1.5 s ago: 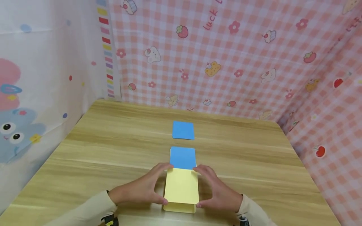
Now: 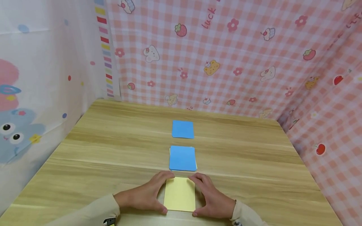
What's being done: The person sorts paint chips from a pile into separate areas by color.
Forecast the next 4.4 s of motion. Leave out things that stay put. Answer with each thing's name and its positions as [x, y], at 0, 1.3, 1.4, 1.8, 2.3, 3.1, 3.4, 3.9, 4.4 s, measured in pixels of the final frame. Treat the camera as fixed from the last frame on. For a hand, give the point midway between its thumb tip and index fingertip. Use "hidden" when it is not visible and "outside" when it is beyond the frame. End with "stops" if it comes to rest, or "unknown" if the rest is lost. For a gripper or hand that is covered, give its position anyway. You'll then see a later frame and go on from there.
left hand: [172, 189] [171, 167] [171, 165] [170, 157] [171, 153] [173, 149] [173, 151] [173, 155] [173, 154]
right hand: [188, 191] [193, 174] [193, 173] [193, 162] [194, 153] [192, 152] [191, 154] stops

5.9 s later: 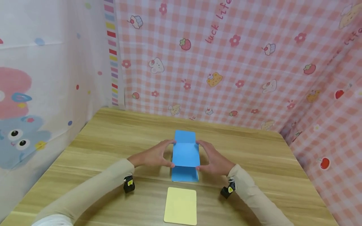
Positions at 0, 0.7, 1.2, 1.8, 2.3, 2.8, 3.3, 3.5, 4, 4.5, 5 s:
blue paint chip: [186, 154] [187, 141] [186, 137] stops
left hand: [175, 151] [177, 137] [177, 134] [178, 133] [179, 135] [178, 134] [175, 131] [173, 129] [175, 139] [172, 153] [175, 157]
right hand: [194, 152] [195, 141] [194, 137] [193, 134] [192, 137] [192, 137] [194, 135] [195, 135] [196, 150] [196, 162] [194, 164]

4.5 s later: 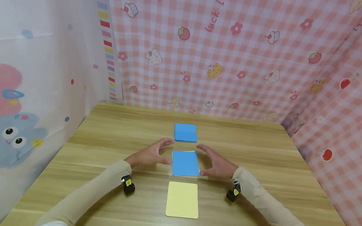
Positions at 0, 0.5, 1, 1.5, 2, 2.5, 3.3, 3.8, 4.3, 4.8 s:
blue paint chip: [186, 163] [186, 163] [186, 163] [186, 163] [185, 163] [185, 162] [185, 152] [186, 142] [187, 133] [187, 130]
left hand: [172, 148] [175, 152] [175, 155] [175, 158] unknown
right hand: [196, 157] [194, 159] [194, 159] [194, 160] [193, 159] [193, 159] [195, 150] [196, 141] [197, 132] [196, 128]

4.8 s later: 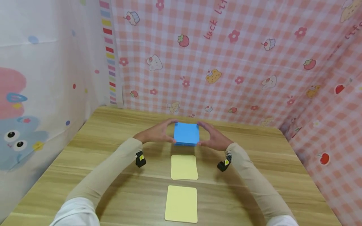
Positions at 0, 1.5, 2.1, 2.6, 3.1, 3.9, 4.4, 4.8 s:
left hand: [177, 130] [177, 130] [177, 131] [177, 128] [177, 125] [173, 132] [176, 142] [177, 149]
right hand: [195, 131] [194, 131] [193, 133] [194, 131] [196, 129] [198, 137] [200, 147] [196, 154]

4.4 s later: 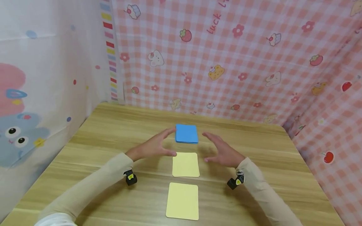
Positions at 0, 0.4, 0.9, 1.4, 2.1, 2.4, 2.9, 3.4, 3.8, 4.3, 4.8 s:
left hand: [177, 140] [179, 147] [177, 152] [177, 154] [176, 159] [176, 161] [177, 160] [177, 158] [176, 153] [175, 153] [174, 162]
right hand: [202, 144] [198, 151] [195, 157] [194, 161] [194, 161] [194, 161] [194, 161] [193, 161] [195, 157] [197, 157] [198, 167]

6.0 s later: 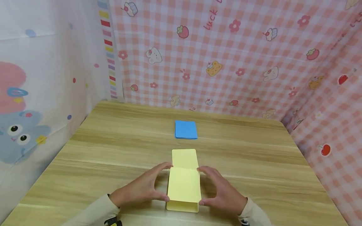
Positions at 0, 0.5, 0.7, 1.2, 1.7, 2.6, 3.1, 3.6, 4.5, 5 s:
yellow paint chip: [184, 185] [183, 187] [183, 189] [183, 193] stops
left hand: [172, 177] [171, 181] [172, 184] [172, 188] [172, 187] [171, 166] [172, 153] [174, 148] [176, 149] [177, 154]
right hand: [197, 182] [194, 185] [193, 187] [191, 190] [193, 190] [199, 169] [199, 158] [199, 153] [196, 153] [194, 156]

